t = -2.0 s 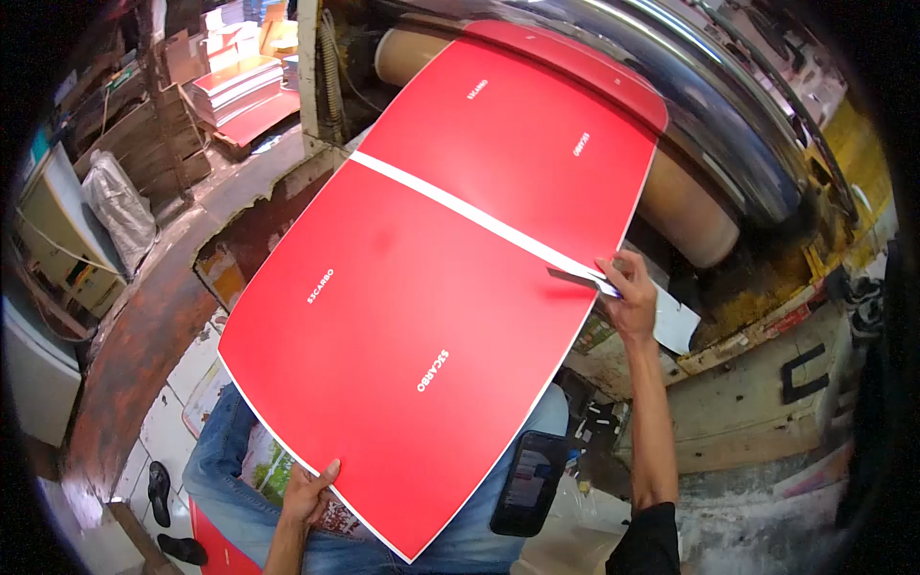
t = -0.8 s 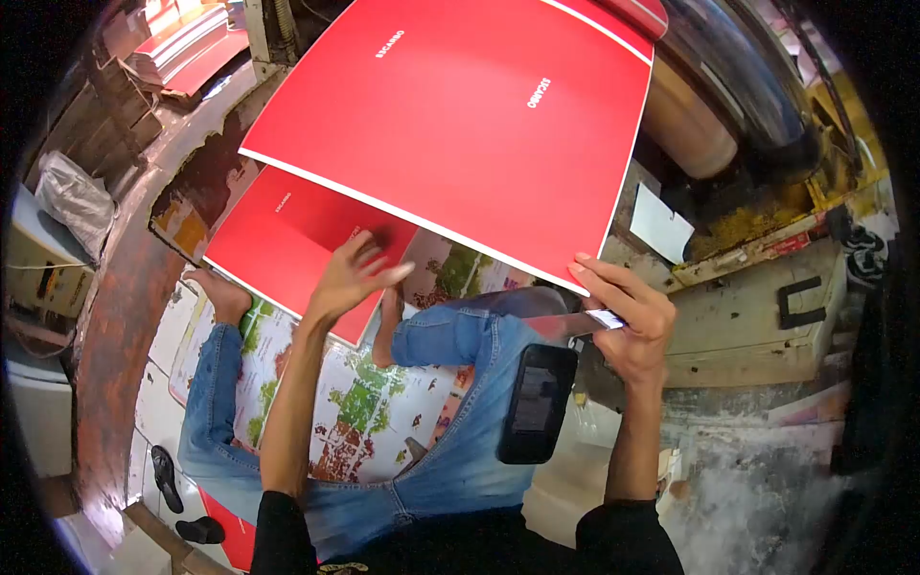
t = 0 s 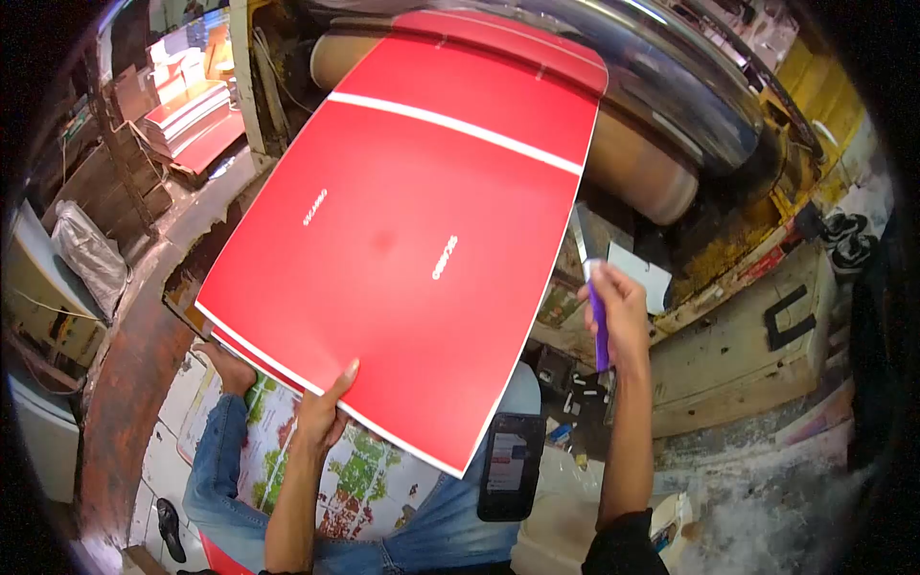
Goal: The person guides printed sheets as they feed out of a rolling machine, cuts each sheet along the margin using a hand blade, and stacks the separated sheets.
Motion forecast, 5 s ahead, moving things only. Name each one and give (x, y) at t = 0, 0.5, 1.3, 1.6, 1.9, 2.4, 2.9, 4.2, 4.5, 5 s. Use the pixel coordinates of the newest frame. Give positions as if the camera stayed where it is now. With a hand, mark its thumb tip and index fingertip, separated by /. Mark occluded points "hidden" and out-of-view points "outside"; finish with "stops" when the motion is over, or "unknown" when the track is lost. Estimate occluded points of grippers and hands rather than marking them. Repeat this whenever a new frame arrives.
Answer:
purple-handled blade: (591, 280) (562, 259) (553, 244) (540, 268) (545, 315) (528, 376) (491, 434) (568, 193) (593, 161) (565, 199)
red printed sheet: (388, 266) (369, 297) (290, 368) (304, 335) (315, 317) (302, 331) (244, 361) stops
red printed sheet: (474, 93) (474, 93) (406, 141) (393, 159) (369, 183) (337, 233) (316, 253) (376, 284) (370, 277) (300, 318)
red printed sheet: hidden hidden hidden hidden (460, 61) (460, 61) (460, 61) (478, 77) (482, 59) (435, 90)
left hand: (352, 361)/(352, 351) (328, 413)/(326, 394) (275, 470)/(266, 453) (279, 384)/(274, 381) (297, 359)/(272, 360) (344, 400)/(310, 407) (337, 328)/(365, 316) (322, 419)/(316, 400) (328, 420)/(317, 404) (284, 374)/(275, 371)
right hand: (596, 269)/(584, 268) (559, 235)/(550, 244) (558, 251)/(537, 224) (544, 287)/(523, 254) (543, 321)/(517, 284) (522, 367)/(494, 338) (510, 424)/(475, 390) (585, 199)/(575, 167) (591, 166)/(578, 144) (572, 202)/(551, 176)

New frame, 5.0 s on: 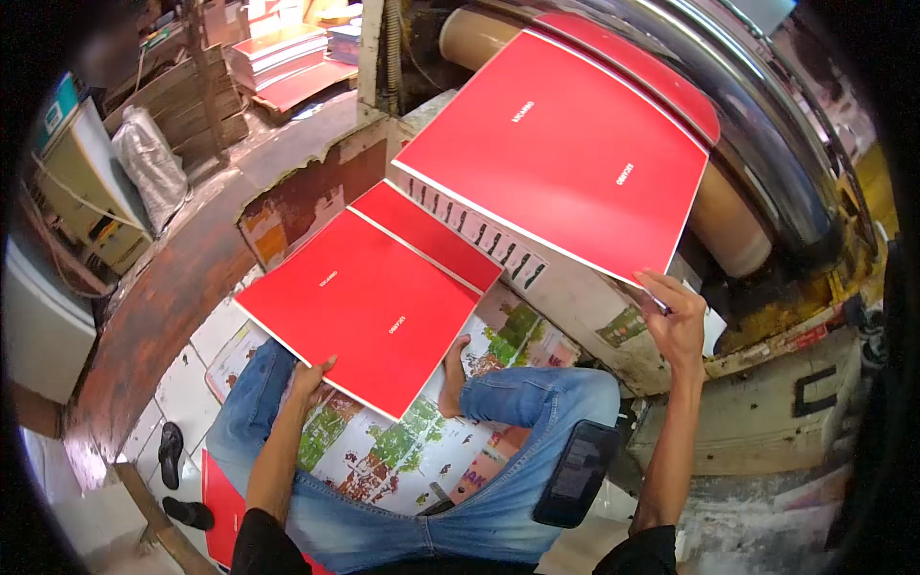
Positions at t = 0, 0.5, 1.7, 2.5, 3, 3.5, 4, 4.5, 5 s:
purple-handled blade: (647, 298) (623, 368) (638, 483) (696, 422) (663, 347) (673, 313) (632, 365) (603, 437) (655, 343)
red printed sheet: (364, 309) (391, 288) hidden hidden hidden (487, 257) hidden hidden hidden
red printed sheet: (563, 158) (559, 217) (496, 307) (466, 342) (443, 364) (380, 397) (384, 305) (355, 297) (355, 297)
red printed sheet: hidden (596, 183) (596, 183) (596, 183) (596, 183) (573, 183) (551, 221) (537, 241) (509, 267)
left hand: (336, 359)/(327, 350) (374, 316)/(355, 312) (422, 396)/(416, 371) (374, 450)/(364, 427) (348, 482)/(344, 457) (316, 496)/(306, 476) (346, 346)/(347, 344) (435, 351)/(405, 308) (479, 381)/(475, 368)
right hand: (652, 300)/(643, 272) (636, 373)/(625, 336) (617, 476)/(613, 468) (697, 413)/(694, 404) (659, 347)/(656, 339) (660, 309)/(659, 292) (638, 362)/(627, 337) (617, 422)/(605, 392) (661, 360)/(651, 338)

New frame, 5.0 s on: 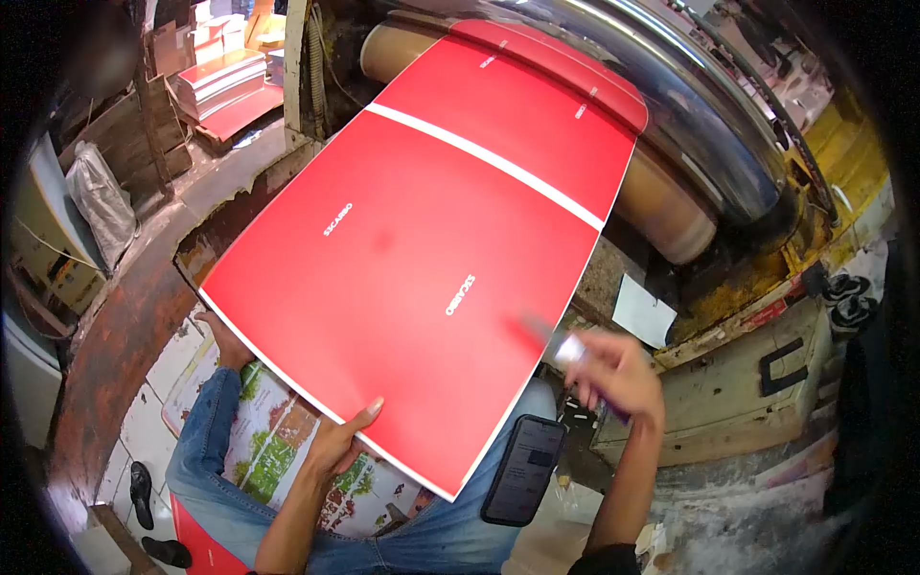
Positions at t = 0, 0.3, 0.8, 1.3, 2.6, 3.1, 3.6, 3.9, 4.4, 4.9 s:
purple-handled blade: (565, 348) (609, 266) (570, 275) (568, 288) (615, 460) (588, 475) (629, 356) (596, 296) (570, 282) (588, 252)
red printed sheet: (405, 283) (394, 300) (362, 340) (304, 363) hidden hidden hidden hidden hidden (398, 234)
red printed sheet: (517, 119) (517, 119) (502, 142) (475, 159) (429, 291) (402, 323) (390, 327) (373, 342) (356, 345) (287, 349)
left hand: (375, 405)/(377, 390) (354, 427)/(356, 415) (327, 475)/(322, 453) (271, 459)/(267, 447) (405, 373)/(399, 352) (377, 436)/(363, 412) (354, 469)/(341, 448) (336, 487)/(332, 470) (330, 501)/(317, 474) (252, 475)/(239, 450)
right hand: (573, 366)/(562, 343) (612, 259)/(605, 254) (593, 279)/(583, 250) (575, 286)/(566, 260) (576, 452)/(585, 440) (540, 493)/(551, 471) (629, 360)/(626, 345) (596, 291)/(585, 290) (597, 273)/(583, 240) (582, 253)/(572, 231)

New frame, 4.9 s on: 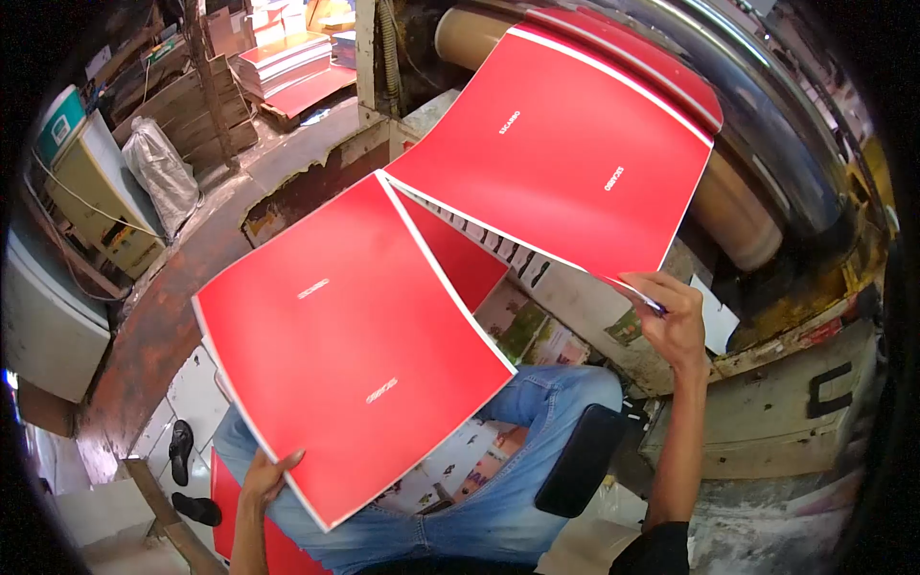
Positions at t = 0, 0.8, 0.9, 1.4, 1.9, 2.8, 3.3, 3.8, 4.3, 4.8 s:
purple-handled blade: (641, 298) (599, 411) (581, 428) (519, 471) (715, 255) (664, 221) (675, 243) (751, 322) (686, 474) (684, 467)
flat black phone: (611, 571) (611, 571) (611, 571) (611, 571) (611, 571) (611, 571) (611, 571) (611, 571) (721, 475) (716, 476)
red printed sheet: (345, 348) (368, 304) (362, 309) hidden hidden (534, 176) hidden hidden hidden hidden
red printed sheet: (556, 162) (539, 211) (557, 228) (537, 274) (512, 264) (412, 299) (411, 261) (465, 288) stops
red printed sheet: hidden (643, 116) (643, 116) (643, 116) (643, 116) (651, 105) (665, 172) (563, 190) (532, 209) (527, 233)
left hand: (298, 455)/(289, 431) (364, 329)/(367, 324) (377, 333)/(373, 331) (459, 355)/(458, 332) (473, 398)/(463, 376) (388, 404)/(371, 388) (394, 291)/(396, 292) (536, 189)/(536, 186) (492, 218)/(493, 212) (454, 258)/(460, 253)
right hand: (635, 297)/(628, 275) (615, 409)/(602, 365) (605, 435)/(598, 384) (550, 470)/(553, 432) (722, 244)/(709, 243) (665, 223)/(661, 207) (697, 258)/(691, 232) (732, 300)/(733, 302) (670, 481)/(698, 487) (664, 477)/(686, 481)

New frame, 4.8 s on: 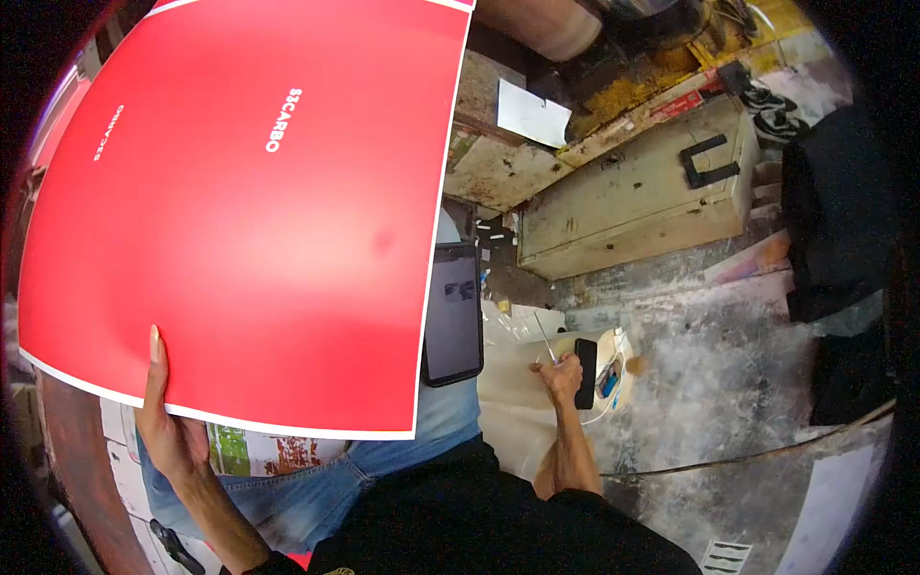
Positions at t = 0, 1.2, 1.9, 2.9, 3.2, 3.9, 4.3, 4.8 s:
purple-handled blade: (551, 352) (521, 330) (528, 316) (410, 293) (425, 213) (344, 341) (328, 424) (441, 148)
flat black phone: (584, 372) (574, 349) (574, 352) (574, 324) stops
red printed sheet: (241, 213) (216, 306) (209, 393) (205, 430) (188, 489) (100, 188) stops
red printed sheet: hidden (258, 75) (258, 75) (258, 75) (222, 89) (184, 149) (209, 254) (188, 332)
left hand: (149, 356)/(161, 325) (186, 484)/(178, 458) (212, 543)/(194, 519) outside/(188, 562) outside (155, 269)/(154, 258) (168, 398)/(153, 378) (182, 517)/(155, 493)
right hand: (531, 370)/(560, 365) (517, 340)/(539, 340) (523, 328)/(547, 329) (426, 266)/(409, 221) (452, 205)/(413, 173) (380, 311)/(319, 274) (351, 429)/(289, 392) (439, 171)/(446, 155)

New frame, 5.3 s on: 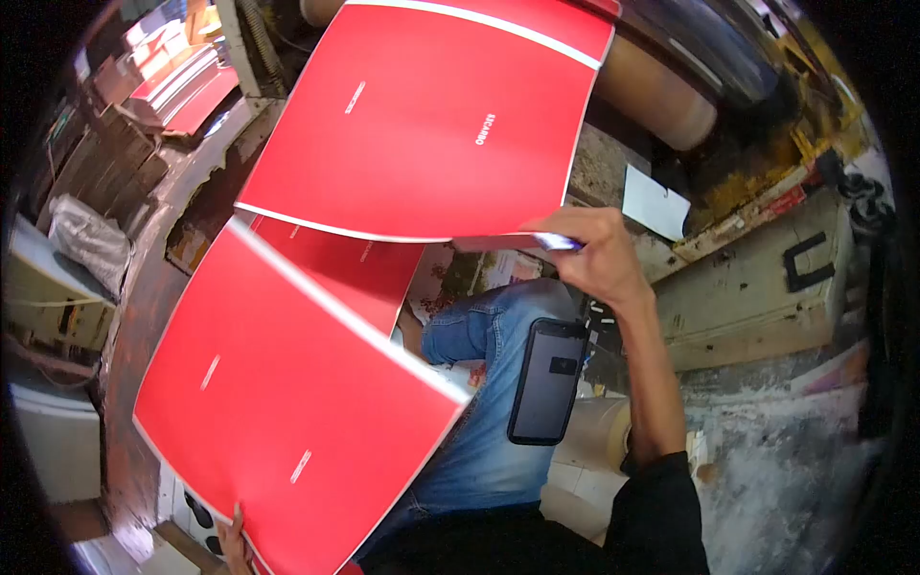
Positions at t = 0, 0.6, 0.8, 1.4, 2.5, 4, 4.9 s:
purple-handled blade: (535, 240) (519, 328) (525, 330) (435, 472) (655, 431) (553, 322) (528, 258)
smartphone in black case: (548, 381) (548, 381) (548, 381) (548, 381) (657, 434) (645, 357) (645, 357)
red printed sheet: (276, 414) (309, 322) (311, 315) hidden hidden hidden hidden
red printed sheet: (421, 129) (473, 236) (417, 218) (409, 255) (306, 305) (308, 396) (306, 267)
red printed sheet: (535, 17) (535, 17) (535, 17) (535, 17) (535, 17) (535, 17) (417, 152)
left hand: (235, 507)/(223, 492) (302, 337)/(306, 338) (329, 325)/(331, 328) (310, 351)/(323, 328) (256, 458)/(255, 441) (251, 517)/(239, 498) (310, 285)/(304, 283)
right hand: (551, 246)/(527, 221) (557, 329)/(530, 310) (546, 333)/(510, 318) (472, 452)/(453, 403) (648, 438)/(673, 438) (533, 327)/(532, 316) (528, 256)/(510, 222)

